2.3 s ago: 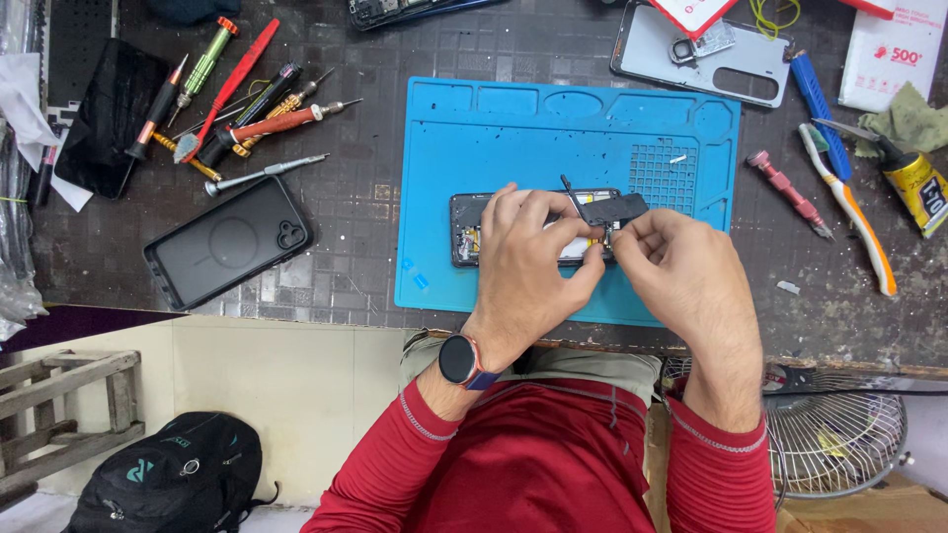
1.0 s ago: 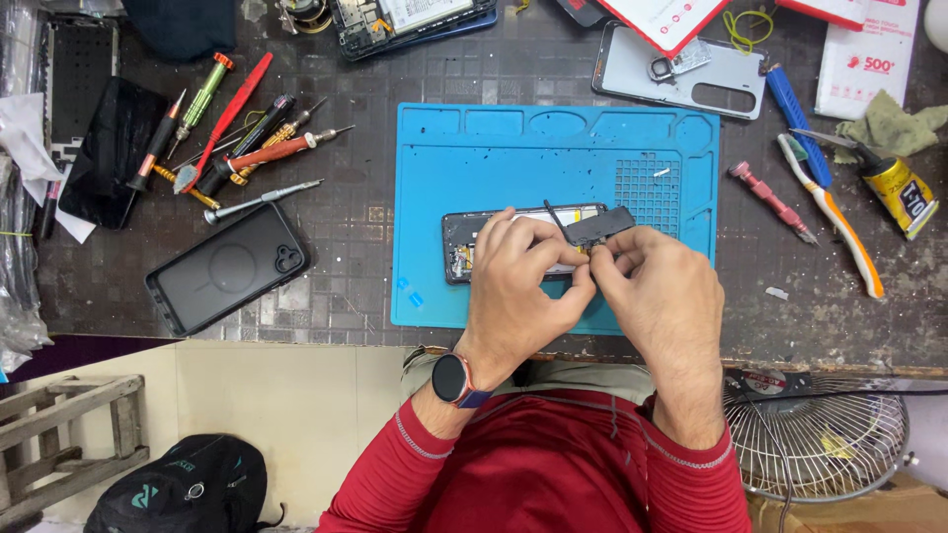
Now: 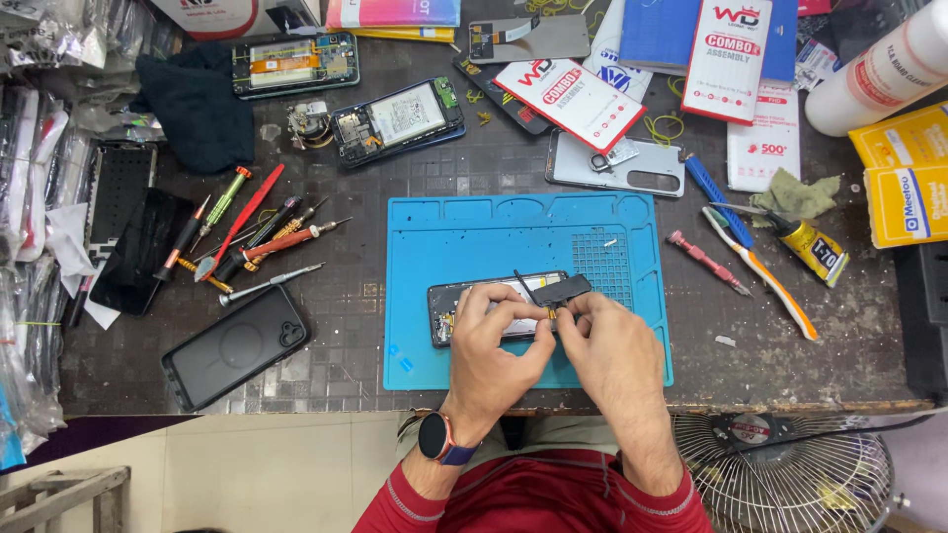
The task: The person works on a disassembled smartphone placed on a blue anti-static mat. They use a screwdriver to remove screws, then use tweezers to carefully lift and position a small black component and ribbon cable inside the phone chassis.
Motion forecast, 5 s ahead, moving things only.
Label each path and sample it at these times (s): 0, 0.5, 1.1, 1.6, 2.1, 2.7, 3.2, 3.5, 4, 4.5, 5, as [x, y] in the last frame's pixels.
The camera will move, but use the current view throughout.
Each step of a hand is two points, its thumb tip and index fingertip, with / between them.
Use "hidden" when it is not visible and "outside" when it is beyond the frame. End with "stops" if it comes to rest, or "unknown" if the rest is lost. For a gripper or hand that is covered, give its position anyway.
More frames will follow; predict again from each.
right hand: [559, 315]/[574, 316] [556, 314]/[572, 316] [552, 315]/[571, 319] [553, 315]/[572, 320] [555, 314]/[572, 318] [558, 316]/[578, 314] [595, 327]/[601, 319] [582, 346]/[586, 318] [576, 346]/[575, 319] [574, 341]/[574, 318] [568, 347]/[576, 337]

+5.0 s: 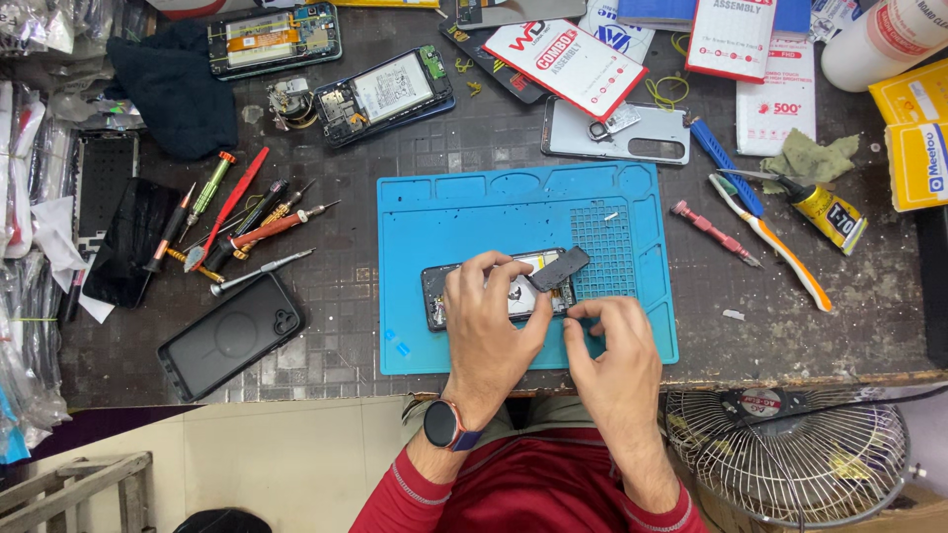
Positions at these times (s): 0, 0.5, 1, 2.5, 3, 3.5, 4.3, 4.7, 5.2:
left hand: [544, 299]/[523, 267] [547, 297]/[522, 266] [544, 295]/[522, 270] [545, 304]/[532, 287] [537, 310]/[529, 263] [543, 299]/[533, 279] [541, 306]/[565, 285] stops
right hand: [570, 323]/[577, 313] [568, 327]/[568, 298] [568, 324]/[567, 294] [555, 340]/[567, 288] [560, 336]/[572, 289] [568, 328]/[577, 305] [574, 330]/[579, 308] stops

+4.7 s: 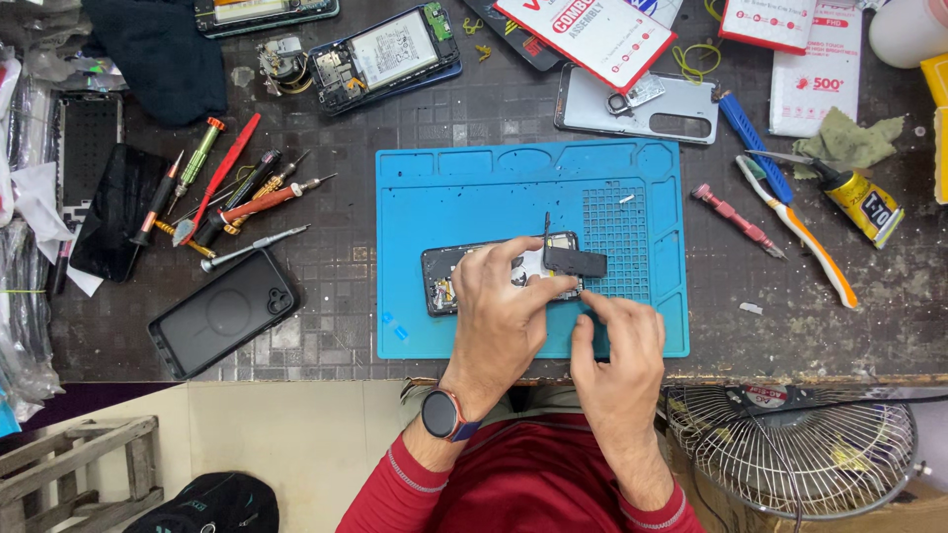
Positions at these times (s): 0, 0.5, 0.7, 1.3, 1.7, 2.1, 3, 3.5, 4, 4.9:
metal tweezers: [794, 158] [794, 158] [794, 158] [794, 158] [794, 158] [794, 158] [885, 108] [672, 245] [706, 294] [654, 289]
left hand: [542, 289]/[571, 279] [541, 285]/[571, 273] [541, 285]/[574, 273] [536, 289]/[575, 273] [547, 297]/[575, 272] [553, 299]/[577, 273] [560, 301]/[577, 278] stops
right hand: [585, 320]/[590, 296] [585, 321]/[591, 293] [587, 322]/[590, 288] [636, 307]/[652, 273] [843, 257]/[860, 238] [832, 219]/[830, 195] [932, 164]/[927, 159] [715, 285]/[660, 262] [638, 297]/[636, 288] [599, 294]/[608, 282]

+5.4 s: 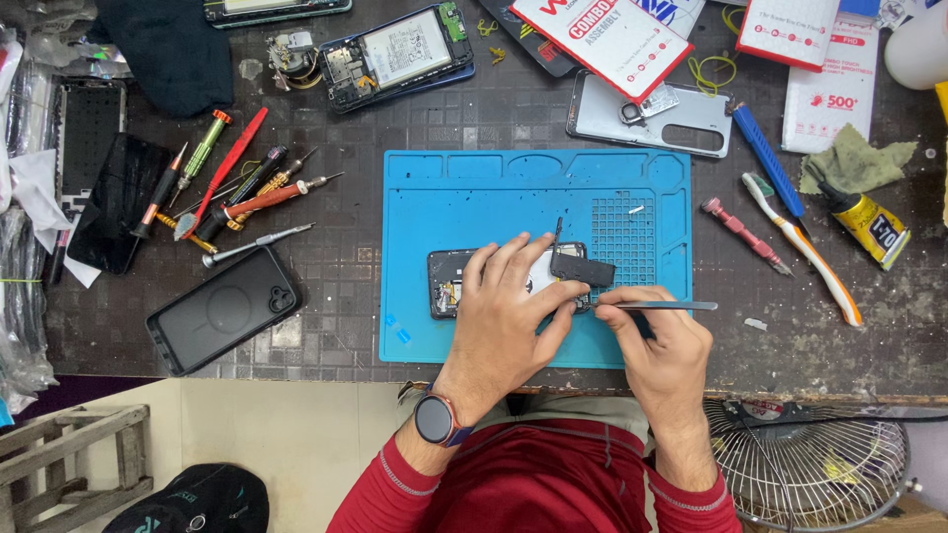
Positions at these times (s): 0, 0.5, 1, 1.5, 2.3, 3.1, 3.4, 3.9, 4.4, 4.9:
metal tweezers: [655, 305] [657, 300] [659, 296] [681, 286] [606, 255] stops
left hand: [570, 310]/[579, 287] [572, 310]/[580, 287] [573, 306]/[577, 288] [572, 304]/[578, 288] [573, 303]/[577, 287] [573, 304]/[578, 287] [571, 309]/[572, 296] [573, 316]/[570, 306] stops
right hand: [601, 306]/[610, 296] [603, 300]/[610, 291] [601, 299]/[610, 290] [627, 288]/[624, 286] [591, 300]/[602, 284] stops

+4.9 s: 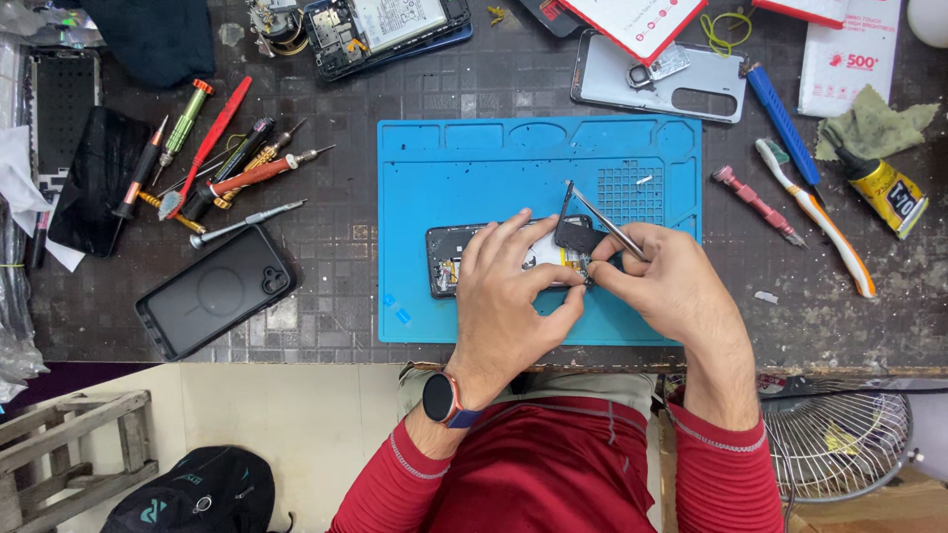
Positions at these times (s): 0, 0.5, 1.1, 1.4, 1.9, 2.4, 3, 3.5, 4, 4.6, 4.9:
metal tweezers: [609, 224] [611, 223] [617, 220] [691, 215] [718, 239] [726, 244] [721, 245] [722, 246] [717, 258] [698, 265] [697, 263]
left hand: [576, 291]/[574, 283] [577, 288]/[571, 277] [579, 292]/[583, 260] [578, 291]/[581, 259] [577, 291]/[572, 246] [563, 267]/[563, 217] [572, 258]/[568, 220] [573, 259]/[564, 220] [580, 270]/[565, 222] [587, 265]/[564, 221] [580, 259]/[565, 218]
right hand: [596, 271]/[600, 266] [599, 272]/[602, 265] [601, 267]/[610, 260] [670, 255]/[649, 258] [692, 261]/[666, 248] [667, 259]/[666, 239] [659, 257]/[659, 240] [657, 261]/[660, 241] [645, 266]/[655, 251] [631, 269]/[639, 263] [631, 269]/[639, 262]

